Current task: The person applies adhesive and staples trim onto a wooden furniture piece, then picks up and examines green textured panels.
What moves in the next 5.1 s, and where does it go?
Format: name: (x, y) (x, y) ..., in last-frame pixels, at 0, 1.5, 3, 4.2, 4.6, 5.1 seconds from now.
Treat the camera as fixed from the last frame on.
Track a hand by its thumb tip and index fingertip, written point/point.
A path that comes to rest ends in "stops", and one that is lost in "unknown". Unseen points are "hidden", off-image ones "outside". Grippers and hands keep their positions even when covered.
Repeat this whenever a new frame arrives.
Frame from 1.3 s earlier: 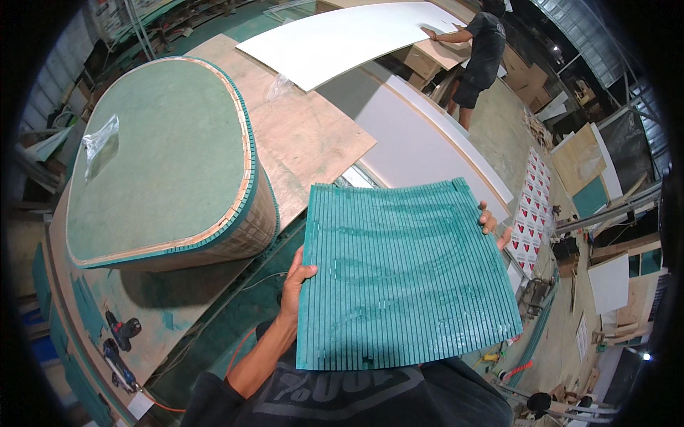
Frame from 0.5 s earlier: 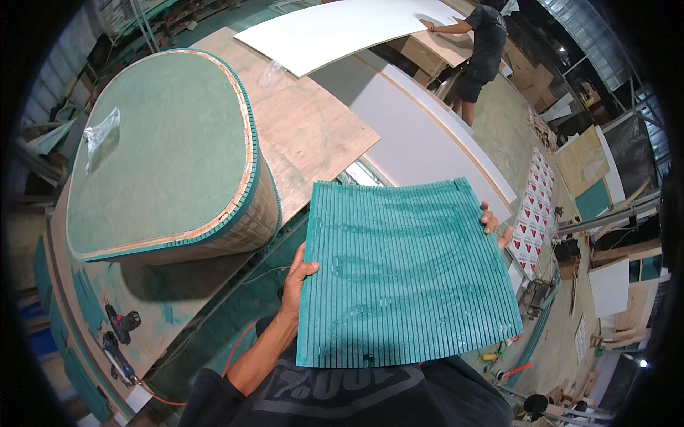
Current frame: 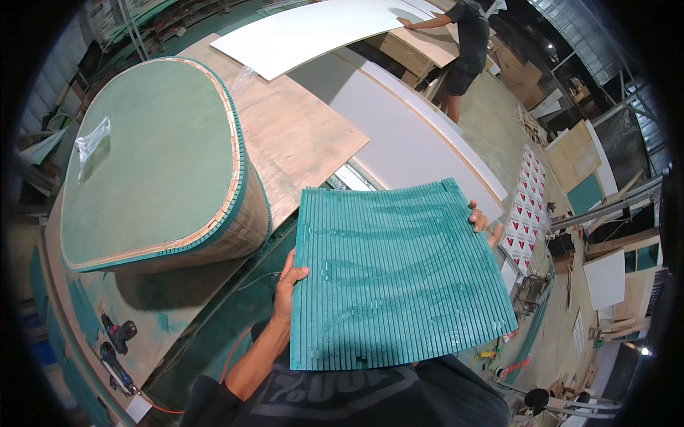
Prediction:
green grooved flexible panel: (394, 275) (394, 281) (381, 252) (368, 256) (366, 255) (376, 252)
left hand: (305, 270)/(310, 245) (302, 267)/(321, 260) (297, 226)/(324, 219) (296, 234)/(318, 231) (296, 233)/(319, 231) (301, 235)/(309, 222)
right hand: (498, 225)/(479, 234) (491, 225)/(472, 235) (453, 275)/(448, 264) (442, 266)/(436, 260) (441, 265)/(435, 260) (451, 265)/(448, 257)

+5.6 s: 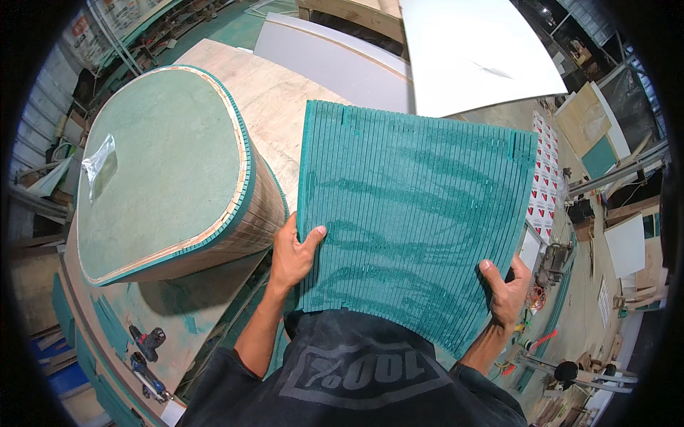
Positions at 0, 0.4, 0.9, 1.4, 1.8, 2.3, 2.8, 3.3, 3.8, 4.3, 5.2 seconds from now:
green grooved flexible panel: (406, 219) (410, 218) (397, 218) (393, 214) (391, 210) (397, 173) (409, 193) (410, 195) (413, 198) (409, 197) (405, 199)
left hand: (323, 228)/(319, 214) (322, 230)/(313, 217) (320, 239)/(309, 230) (316, 245)/(302, 235) (312, 247)/(303, 240) (311, 238)/(299, 230) (312, 249)/(306, 239) (311, 250)/(304, 239) (318, 250)/(306, 237) (317, 251)/(305, 240) (316, 254)/(305, 243)
right hand: (488, 261)/(488, 253) (482, 274)/(483, 269) (466, 269)/(469, 260) (466, 252)/(466, 244) (464, 250)/(467, 240) (454, 245)/(457, 242) (446, 247)/(445, 250) (446, 248)/(448, 249) (450, 249)/(452, 249) (449, 249)/(452, 247) (448, 252)/(450, 252)

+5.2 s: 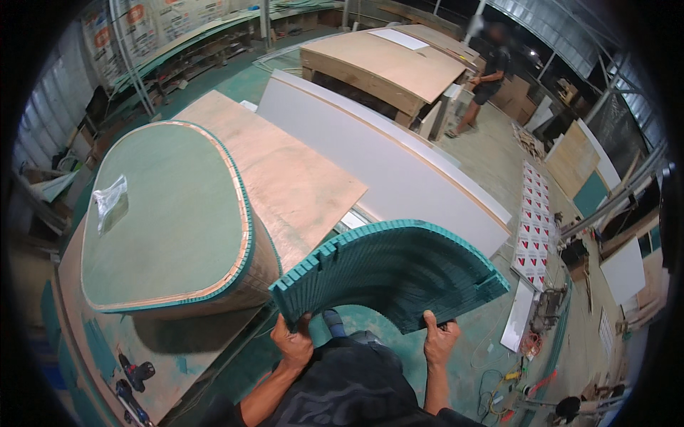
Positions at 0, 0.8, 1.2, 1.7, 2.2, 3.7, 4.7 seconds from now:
green grooved flexible panel: (389, 267) (371, 264) (371, 265) (373, 265) (372, 269) (376, 269) (376, 273)
left hand: (306, 314)/(297, 304) (296, 309)/(285, 297) (295, 310)/(287, 296) (298, 313)/(289, 299) (299, 314)/(290, 298) (300, 315)/(292, 309) (301, 316)/(295, 310)

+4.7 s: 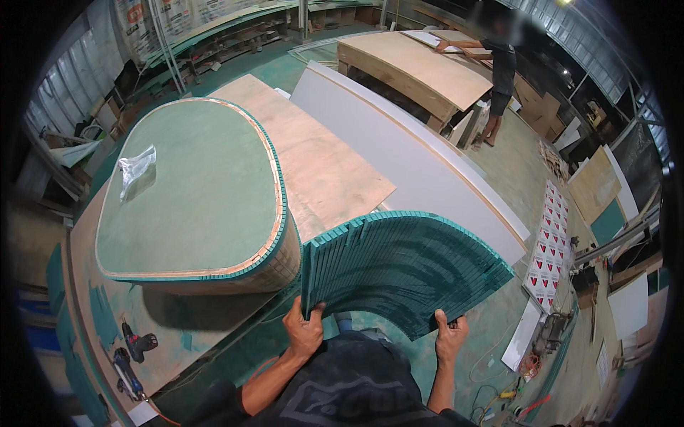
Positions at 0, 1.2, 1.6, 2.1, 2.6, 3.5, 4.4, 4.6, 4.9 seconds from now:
green grooved flexible panel: (398, 269) (392, 275) (392, 276) (397, 275) (385, 271) (394, 302) (388, 298) (388, 302) (389, 310)
left hand: (319, 303)/(314, 297) (319, 307)/(312, 305) (319, 308)/(313, 306) (317, 308)/(309, 305) (307, 307)/(299, 294) (336, 253)/(336, 255) (337, 254)/(337, 261) (331, 257)/(331, 266) (326, 268)/(329, 278)
right hand: (441, 310)/(445, 304) (440, 313)/(443, 310) (442, 315)/(445, 309) (442, 315)/(447, 312) (435, 313)/(438, 311) (463, 279)/(472, 261) (462, 282)/(466, 266) (464, 284)/(465, 267) (464, 283)/(458, 270)

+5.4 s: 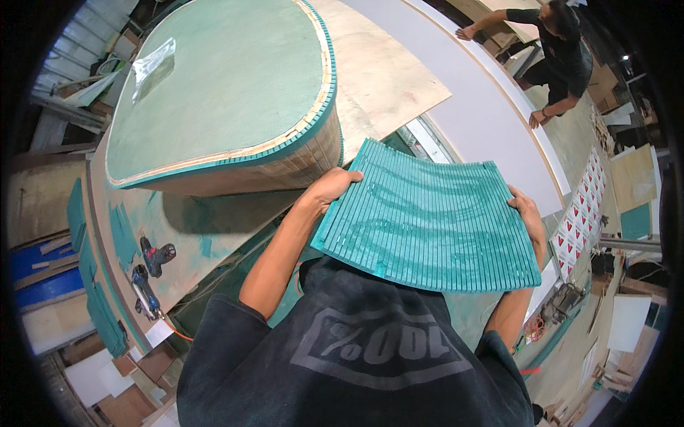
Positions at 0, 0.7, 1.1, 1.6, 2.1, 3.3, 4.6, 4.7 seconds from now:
green grooved flexible panel: (430, 222) (424, 224) (421, 223) (419, 226) (419, 235) (418, 239) (388, 252) (385, 254)
left hand: (363, 174)/(369, 185) (352, 183)/(361, 192) (353, 184)/(363, 185) (351, 186)/(361, 190) (344, 186)/(359, 195) (345, 195)/(359, 205) (349, 221)/(349, 225) (348, 223)/(348, 228)
right hand: (511, 201)/(504, 185) (503, 198)/(496, 182) (507, 207)/(505, 183) (508, 213)/(507, 189) (503, 216)/(500, 196) (499, 216)/(492, 199) (448, 267)/(439, 250) (445, 266)/(436, 250)

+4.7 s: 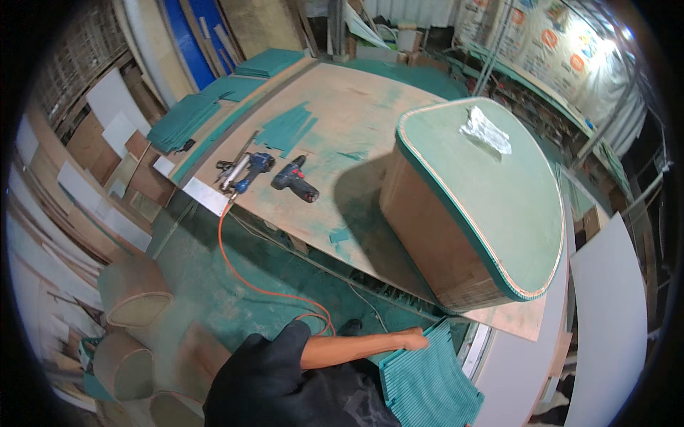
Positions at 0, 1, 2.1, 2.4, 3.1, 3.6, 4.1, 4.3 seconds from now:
green grooved flexible panel: (430, 383) (319, 379) (149, 240) (151, 198) (180, 154) (200, 129) (240, 130) (252, 149)
left hand: (427, 344)/(418, 345) (268, 351)/(273, 351) (129, 264)/(130, 256) (127, 210)/(128, 210) (161, 148)/(161, 149) (186, 117)/(182, 119) (210, 129)/(210, 132) (203, 122)/(201, 125)
right hand: (464, 420)/(465, 408) (388, 372)/(383, 371) (178, 223)/(182, 218) (178, 190)/(184, 188) (203, 166)/(209, 168) (215, 147)/(219, 150) (264, 136)/(276, 141) (269, 137)/(283, 142)

